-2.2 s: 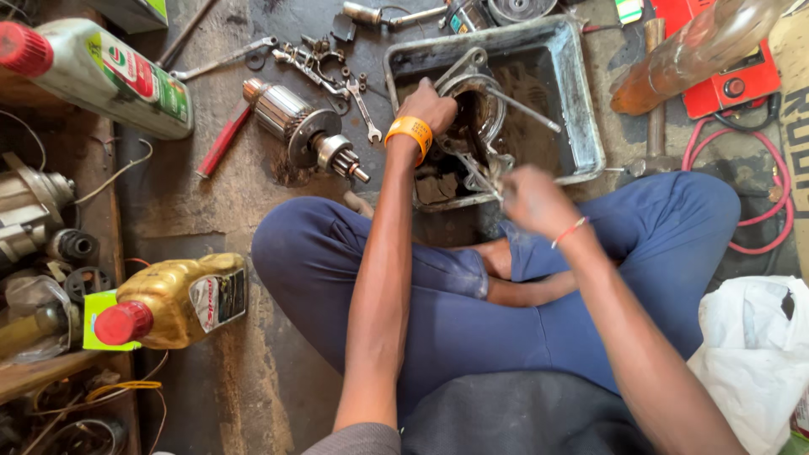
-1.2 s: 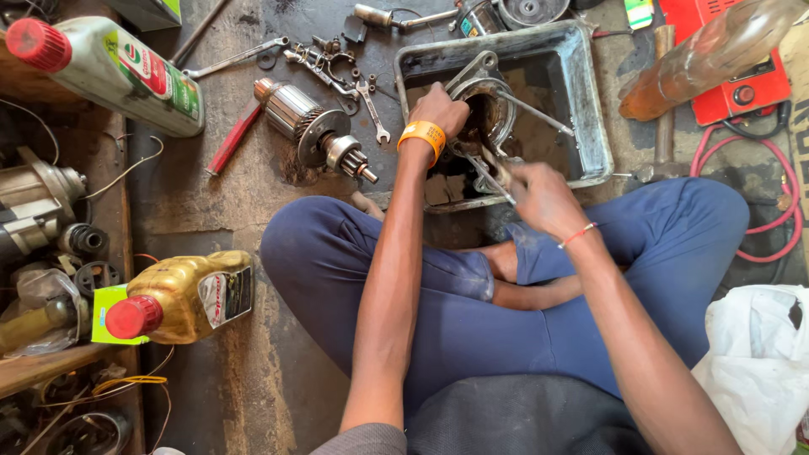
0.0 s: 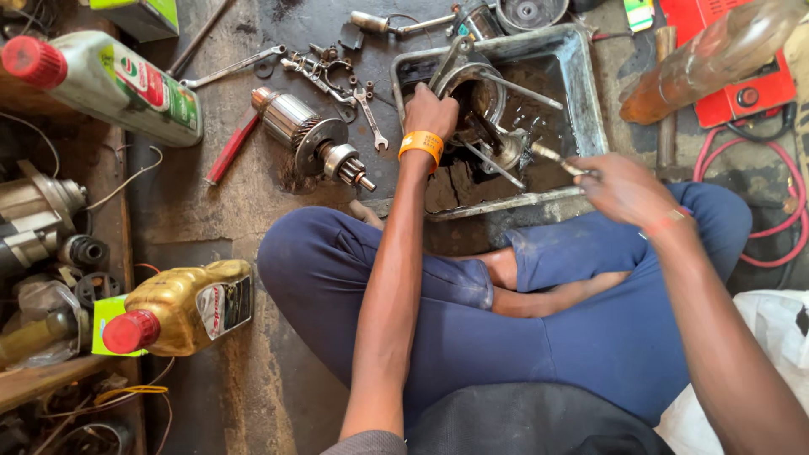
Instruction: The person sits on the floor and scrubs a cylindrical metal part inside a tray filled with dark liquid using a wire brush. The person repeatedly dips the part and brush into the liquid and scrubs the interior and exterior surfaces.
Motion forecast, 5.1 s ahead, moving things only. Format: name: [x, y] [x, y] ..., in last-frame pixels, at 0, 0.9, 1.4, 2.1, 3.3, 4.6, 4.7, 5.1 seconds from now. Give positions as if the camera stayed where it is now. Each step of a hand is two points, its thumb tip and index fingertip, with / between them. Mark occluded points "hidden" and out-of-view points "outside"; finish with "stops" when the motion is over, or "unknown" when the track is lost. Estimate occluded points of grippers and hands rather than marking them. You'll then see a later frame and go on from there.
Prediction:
cylindrical metal starter housing with long bolts: [478, 109] [478, 103] [480, 105] [482, 107] [489, 106] [502, 91] [496, 89] [480, 95]
small wire brush: [566, 164] [509, 138] [507, 143] [508, 146] [518, 141] [521, 160] [521, 160] [499, 123]
left hand: [442, 100]/[427, 93] [450, 102]/[430, 90] [448, 101]/[428, 90] [452, 101]/[431, 90] [456, 101]/[436, 90] [493, 102]/[482, 43] [498, 134]/[507, 78] [476, 122]/[458, 77]
right hand: [583, 182]/[572, 163] [523, 174]/[523, 169] [527, 174]/[522, 164] [523, 182]/[522, 168] [534, 153]/[523, 147] [533, 164]/[518, 147] [529, 168]/[523, 159] [523, 139]/[503, 126]

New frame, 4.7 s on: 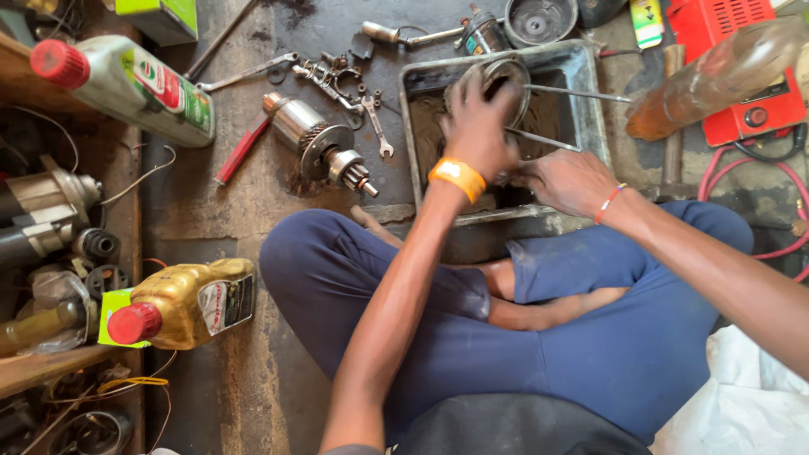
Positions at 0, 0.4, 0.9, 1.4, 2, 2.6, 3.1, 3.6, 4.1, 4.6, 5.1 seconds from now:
cylindrical metal starter housing with long bolts: [503, 104] [487, 108] [497, 102] [509, 102] [508, 99] [510, 108] [497, 109] [498, 102] stops
small wire brush: [527, 173] [506, 137] [497, 126] [507, 140] [512, 142] [515, 149] [582, 150] [555, 174] [522, 141] [579, 79] [521, 83]
left hand: [504, 148]/[515, 93] [483, 135]/[466, 91] [494, 125]/[477, 105] [496, 126]/[485, 115] [493, 128]/[492, 118] [493, 133]/[492, 117] [476, 126]/[479, 114] [479, 120]/[476, 113] [475, 112]/[474, 100] [486, 112]/[482, 107] [488, 111]/[482, 108]
right hand: [534, 181]/[529, 172] [529, 153]/[510, 139] [511, 161]/[515, 159] [517, 169]/[525, 167] [522, 160]/[531, 158] [521, 162]/[537, 162] [591, 164]/[588, 149] [578, 184]/[570, 169] [571, 138]/[546, 119] [572, 77]/[557, 65] [517, 100]/[510, 86]

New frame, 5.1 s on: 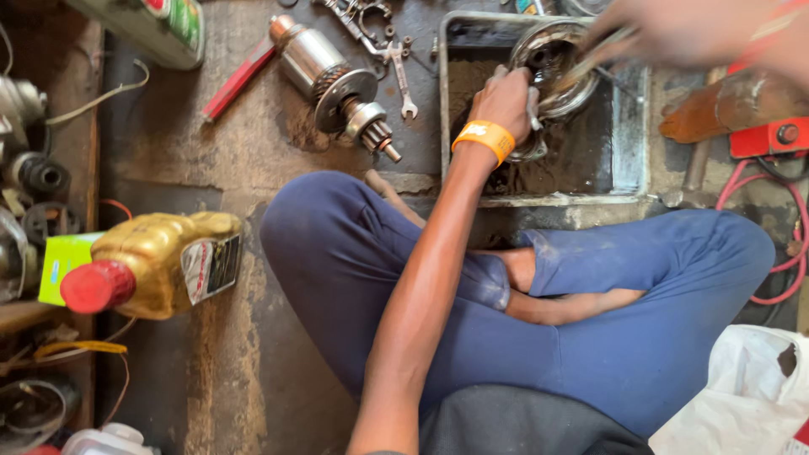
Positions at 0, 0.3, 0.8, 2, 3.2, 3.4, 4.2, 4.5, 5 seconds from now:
small wire brush: [585, 66] [561, 75] [563, 75] [566, 81] [563, 91] [551, 105] [549, 119] [540, 97] [544, 147]
left hand: [532, 90]/[524, 85] [533, 95]/[526, 89] [524, 108]/[529, 96] [520, 112]/[526, 102] [522, 112]/[522, 99] [525, 117]/[521, 98] [524, 119]/[522, 103] [516, 111]/[519, 98] [524, 99]/[514, 60]
right hand: [577, 85]/[569, 66] [568, 80]/[561, 64] [579, 66]/[570, 54] [593, 60]/[578, 46] [589, 91]/[586, 81] [575, 102]/[579, 98] [575, 115]/[583, 111] [558, 132]/[568, 135] [545, 172]/[544, 179]

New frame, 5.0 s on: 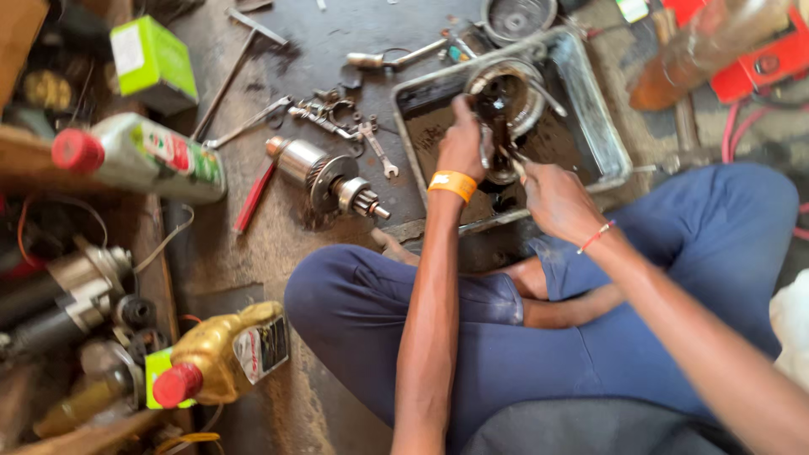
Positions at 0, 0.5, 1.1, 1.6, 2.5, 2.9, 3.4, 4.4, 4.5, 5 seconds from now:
cylindrical metal starter housing with long bolts: [504, 107] [513, 111] [506, 112] [507, 125] [507, 115] [511, 113] [509, 111] [494, 117] [497, 112] [507, 124]
small wire brush: [516, 162] [518, 174] [512, 172] [519, 191] [527, 163] [528, 150] [524, 140] [526, 201] [543, 191] [532, 201]
left hand: [486, 127]/[465, 100] [498, 135]/[458, 89] [494, 149]/[459, 96] [495, 146]/[459, 99] [497, 147]/[464, 90] [497, 138]/[464, 88] [497, 141]/[463, 86] [484, 147]/[460, 86] [485, 153]/[460, 90] [499, 132]/[480, 73]
right hand: [524, 184]/[528, 189] [521, 195]/[512, 190] [524, 197]/[519, 197] [524, 199]/[520, 198] [542, 173]/[535, 163] [541, 150]/[543, 150] [545, 156]/[541, 146] [542, 214]/[536, 201] [551, 214]/[548, 206] [556, 217]/[544, 202]

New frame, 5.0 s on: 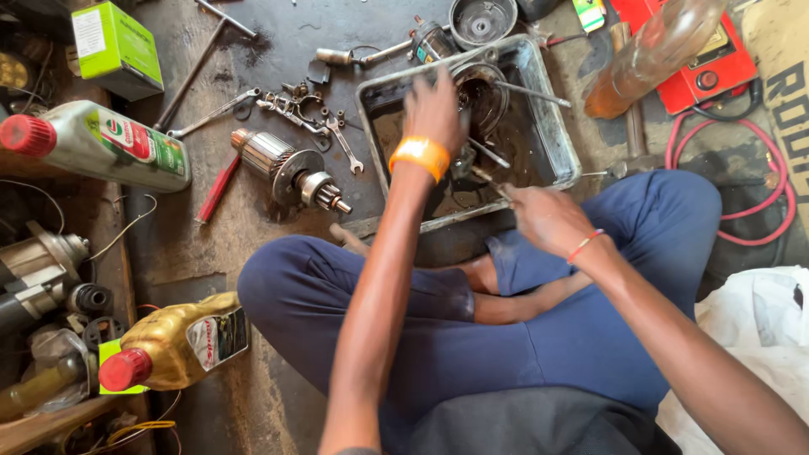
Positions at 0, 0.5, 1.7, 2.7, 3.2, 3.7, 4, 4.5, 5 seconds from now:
cylindrical metal starter housing with long bolts: [475, 111] [457, 114] [458, 98] [470, 105] [473, 100] [474, 103] [474, 103] [468, 103] [467, 102]
small wire brush: [498, 187] [562, 173] [495, 166] [518, 157] [516, 163] [504, 178] [517, 166] [499, 178] [488, 152]
left hand: [467, 119]/[447, 60] [454, 87]/[434, 58] [425, 101]/[408, 60] [443, 107]/[426, 66] [450, 109]/[431, 67] [447, 106]/[428, 66] [443, 109]/[429, 68] [444, 100]/[430, 58] [430, 105]/[425, 62]
right hand: [520, 203]/[510, 189] [592, 188]/[581, 178] [508, 180]/[493, 166] [543, 179]/[530, 159] [536, 183]/[540, 182] [517, 191]/[515, 189] [525, 187]/[527, 183] [518, 185]/[510, 176] [503, 181]/[496, 168]

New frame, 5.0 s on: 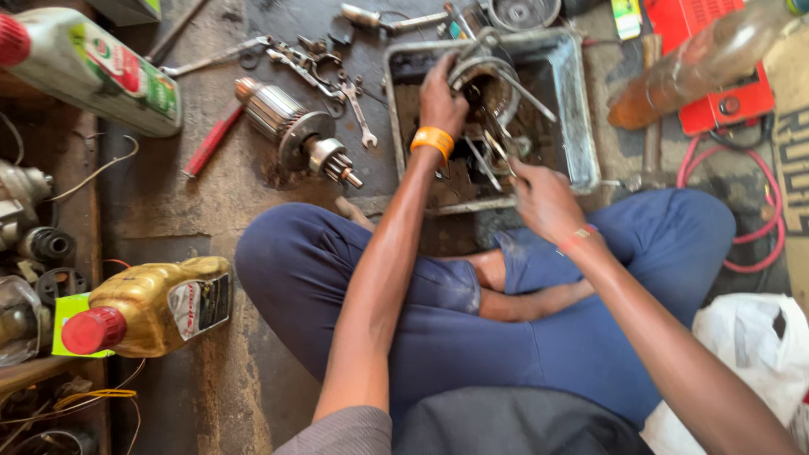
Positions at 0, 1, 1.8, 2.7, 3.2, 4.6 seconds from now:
small wire brush: [506, 154] [524, 181] [526, 190] [514, 175] [518, 173] [537, 158]
left hand: [449, 97]/[452, 53] [457, 91]/[453, 48] [470, 90]/[456, 43] [476, 97]/[484, 46] [482, 101]/[489, 49] [480, 100]/[493, 46]
right hand: [517, 186]/[510, 172] [521, 190]/[523, 192] [559, 206]/[546, 186] [552, 187]/[513, 163] [560, 195]/[523, 169] [553, 175]/[543, 154]

